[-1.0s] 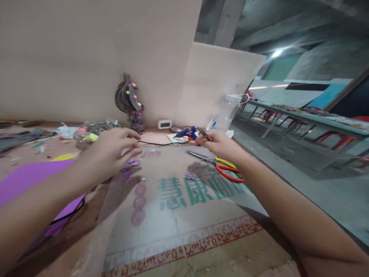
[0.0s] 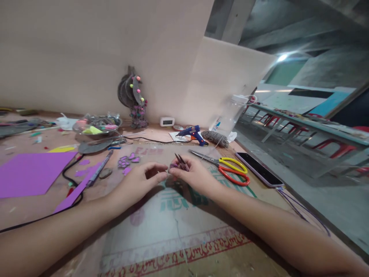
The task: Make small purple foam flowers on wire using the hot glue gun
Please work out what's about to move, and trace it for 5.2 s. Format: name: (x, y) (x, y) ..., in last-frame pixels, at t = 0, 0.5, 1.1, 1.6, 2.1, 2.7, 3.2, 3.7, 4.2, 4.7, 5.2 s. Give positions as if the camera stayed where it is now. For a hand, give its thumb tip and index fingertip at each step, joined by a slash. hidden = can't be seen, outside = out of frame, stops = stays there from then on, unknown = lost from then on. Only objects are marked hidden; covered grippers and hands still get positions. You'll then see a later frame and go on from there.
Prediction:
small pink thread snips: (182, 162) (179, 173) (179, 170) (178, 170) (181, 168) (182, 154) (177, 163) stops
small purple foam flower with twine: (170, 171) (167, 171) (167, 170) (166, 170) (167, 172) (165, 170) (162, 162) (160, 161) (161, 162) (155, 155) (164, 167)
left hand: (168, 173)/(170, 171) (165, 172)/(165, 178) (165, 171)/(165, 176) (163, 170)/(161, 174) (165, 173)/(164, 178) (164, 173)/(165, 174) (162, 165)/(160, 166) (161, 162)/(160, 164) (162, 164)/(157, 168) (156, 154)/(155, 158) (166, 169)/(166, 172)
right hand: (169, 171)/(172, 168) (166, 178)/(165, 164) (170, 172)/(169, 176) (170, 171)/(170, 174) (173, 167)/(175, 173) (183, 158)/(178, 149) (180, 168)/(173, 153) (176, 172)/(177, 172) (163, 180)/(161, 185) (165, 195)/(168, 198) (178, 162)/(178, 167)

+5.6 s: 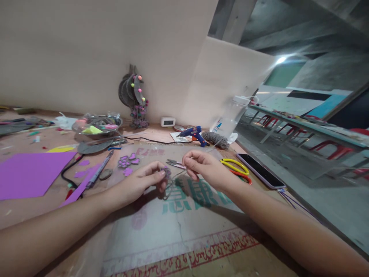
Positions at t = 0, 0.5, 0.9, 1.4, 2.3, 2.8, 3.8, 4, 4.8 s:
small purple foam flower with twine: (167, 173) (158, 160) (160, 160) (166, 164) (164, 162) stops
blue hot glue gun: (193, 133) (193, 133) (193, 133) (193, 133) (195, 139) (188, 147) (200, 151) (200, 158) (192, 172)
left hand: (169, 172)/(165, 178) (159, 160)/(158, 163) (159, 161)/(159, 163) (163, 166)/(164, 170) (162, 164)/(161, 166) (162, 165)/(159, 167) (162, 162)/(157, 165) (162, 164)/(159, 168) (161, 164)/(157, 169)
right hand: (184, 158)/(187, 165) (197, 170)/(204, 173) (198, 190)/(201, 193) (202, 139)/(202, 132) (184, 143)/(174, 150) (177, 157)/(172, 165) (187, 157)/(183, 158) (191, 163)/(190, 166) (183, 180)/(189, 178)

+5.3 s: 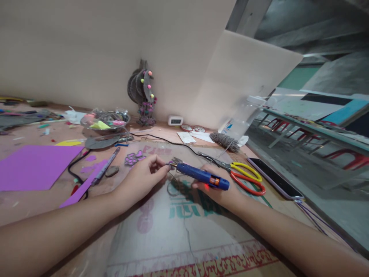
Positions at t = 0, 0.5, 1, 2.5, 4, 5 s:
blue hot glue gun: (201, 176) (201, 175) (201, 176) (202, 174) (201, 175) (210, 127)
right hand: (193, 183)/(199, 182) (192, 183)/(199, 183) (192, 183)/(200, 182) (194, 181)/(202, 182) (193, 182)/(201, 183) (207, 130)/(208, 131)

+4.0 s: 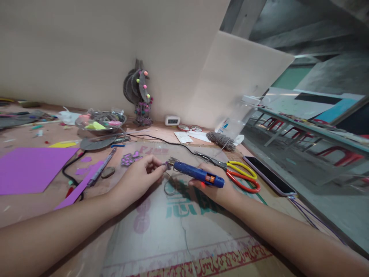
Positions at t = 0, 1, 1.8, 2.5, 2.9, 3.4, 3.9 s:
small purple foam flower with twine: (168, 165) (170, 165) (166, 155) (167, 161) (169, 165) stops
blue hot glue gun: (197, 174) (206, 127) (199, 132) stops
left hand: (166, 166)/(162, 171) (168, 167)/(166, 170) (163, 157)/(161, 162) (166, 161)/(163, 166) (166, 167)/(164, 171) stops
right hand: (190, 181)/(197, 181) (203, 129)/(204, 131) (197, 144)/(199, 149) (182, 166)/(180, 161) (180, 165)/(178, 167) (177, 167)/(181, 152) (175, 173)/(173, 164)

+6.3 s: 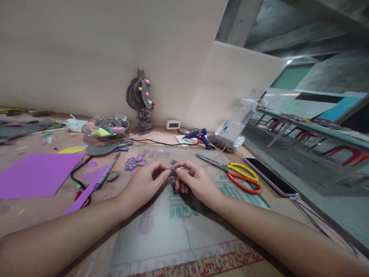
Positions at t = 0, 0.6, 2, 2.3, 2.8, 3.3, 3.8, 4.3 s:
left hand: (170, 170)/(171, 176) (173, 173)/(172, 177) (172, 172)/(171, 178) (172, 169)/(170, 176) (169, 161)/(164, 169) (170, 163)/(166, 170) (169, 168)/(168, 174) (172, 171)/(170, 173)
right hand: (176, 169)/(173, 170) (175, 168)/(175, 173) (175, 170)/(175, 176) (181, 164)/(174, 171) (199, 155)/(191, 165) (186, 165)/(182, 168) (176, 172)/(173, 168) (176, 172)/(174, 172)

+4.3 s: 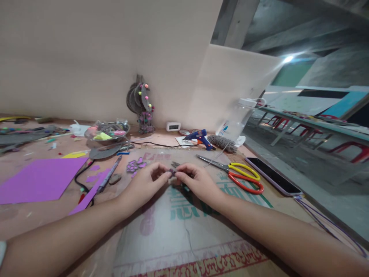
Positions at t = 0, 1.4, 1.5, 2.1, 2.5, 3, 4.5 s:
left hand: (171, 173)/(170, 175) (170, 173)/(169, 176) (171, 173)/(168, 176) (173, 175)/(171, 178) (170, 175)/(169, 179) (162, 160)/(162, 161) (169, 169)/(173, 174)

